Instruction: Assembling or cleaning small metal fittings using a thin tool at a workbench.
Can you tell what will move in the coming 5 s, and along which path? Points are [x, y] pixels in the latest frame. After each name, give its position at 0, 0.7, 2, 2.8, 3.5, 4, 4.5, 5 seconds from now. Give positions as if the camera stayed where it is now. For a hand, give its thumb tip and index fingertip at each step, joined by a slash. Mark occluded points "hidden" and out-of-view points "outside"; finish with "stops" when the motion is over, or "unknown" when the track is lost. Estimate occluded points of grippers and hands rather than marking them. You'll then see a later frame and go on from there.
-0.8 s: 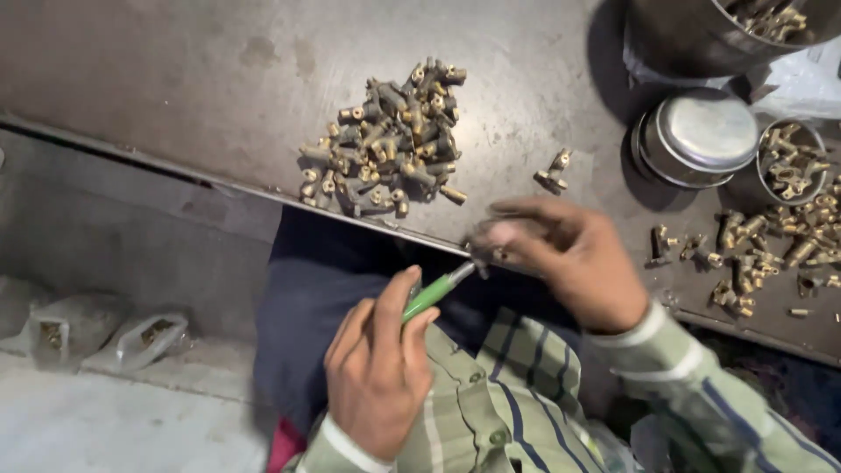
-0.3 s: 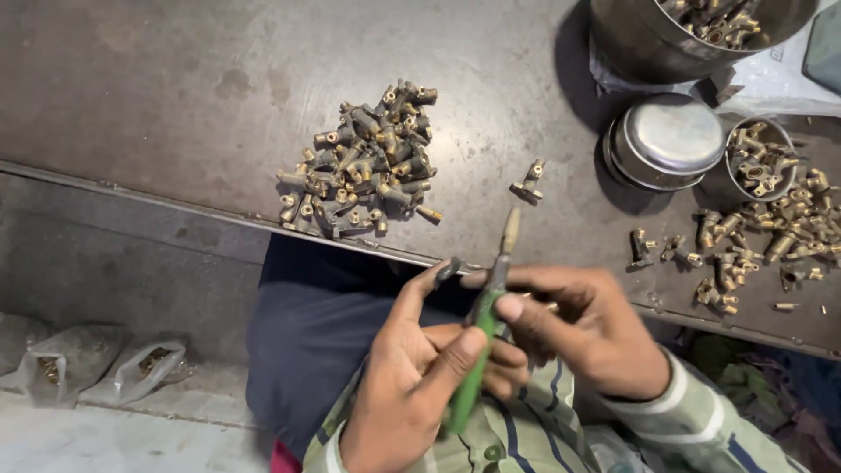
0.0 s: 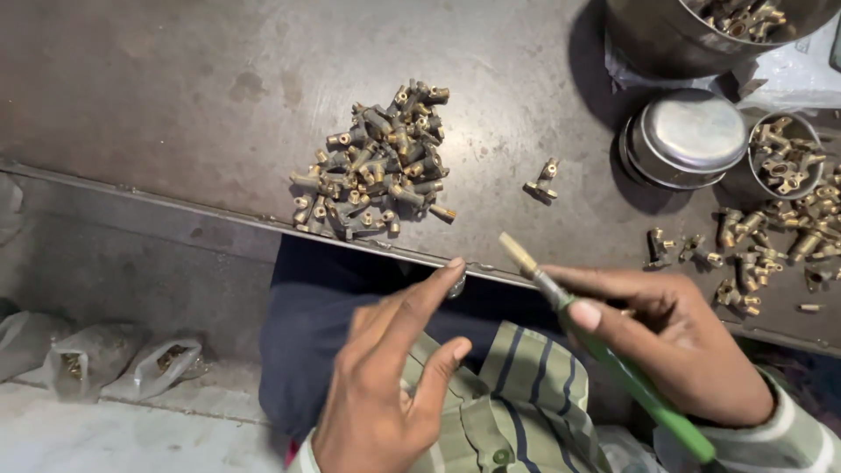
green-handled thin tool: [598, 344] [606, 370] [469, 289] [495, 307] [484, 297] [476, 285] [479, 305] [467, 302]
small brass valve fitting: hidden hidden [570, 231] [560, 237] [621, 186] [542, 241] [589, 220] [541, 252]
left hand: [461, 346]/[446, 261] [432, 336]/[488, 257] [419, 307]/[424, 262] [456, 335]/[452, 296] [454, 320]/[438, 276] [441, 311]/[443, 293] [444, 326]/[429, 271] [437, 317]/[427, 267]
right hand: [581, 319]/[550, 286] [577, 335]/[539, 296] [597, 234]/[558, 193] [579, 236]/[561, 219] [649, 180]/[627, 177] [579, 227]/[548, 225] [625, 221]/[601, 203] [577, 233]/[541, 223]

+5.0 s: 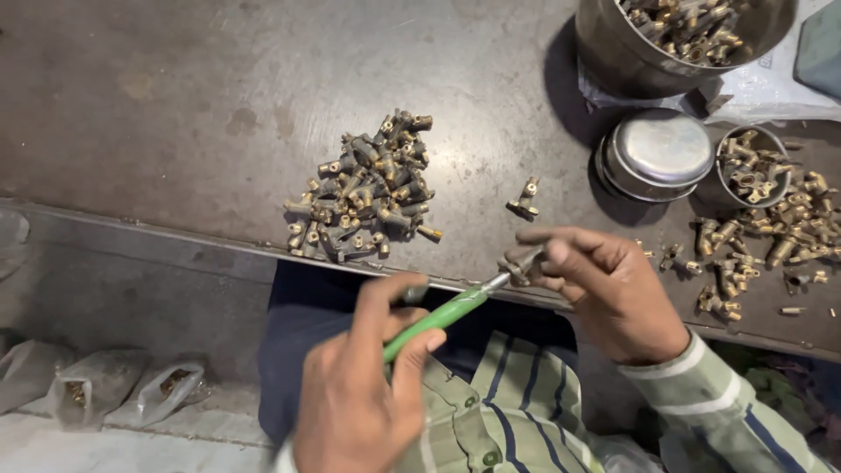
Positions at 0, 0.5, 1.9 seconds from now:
green-handled thin tool: [449, 311] [439, 256] [332, 320]
left hand: [423, 327]/[411, 279] [422, 279]/[396, 215] [325, 349]/[290, 316]
right hand: [559, 245]/[526, 236] [542, 231]/[535, 216] [394, 226]/[395, 197]

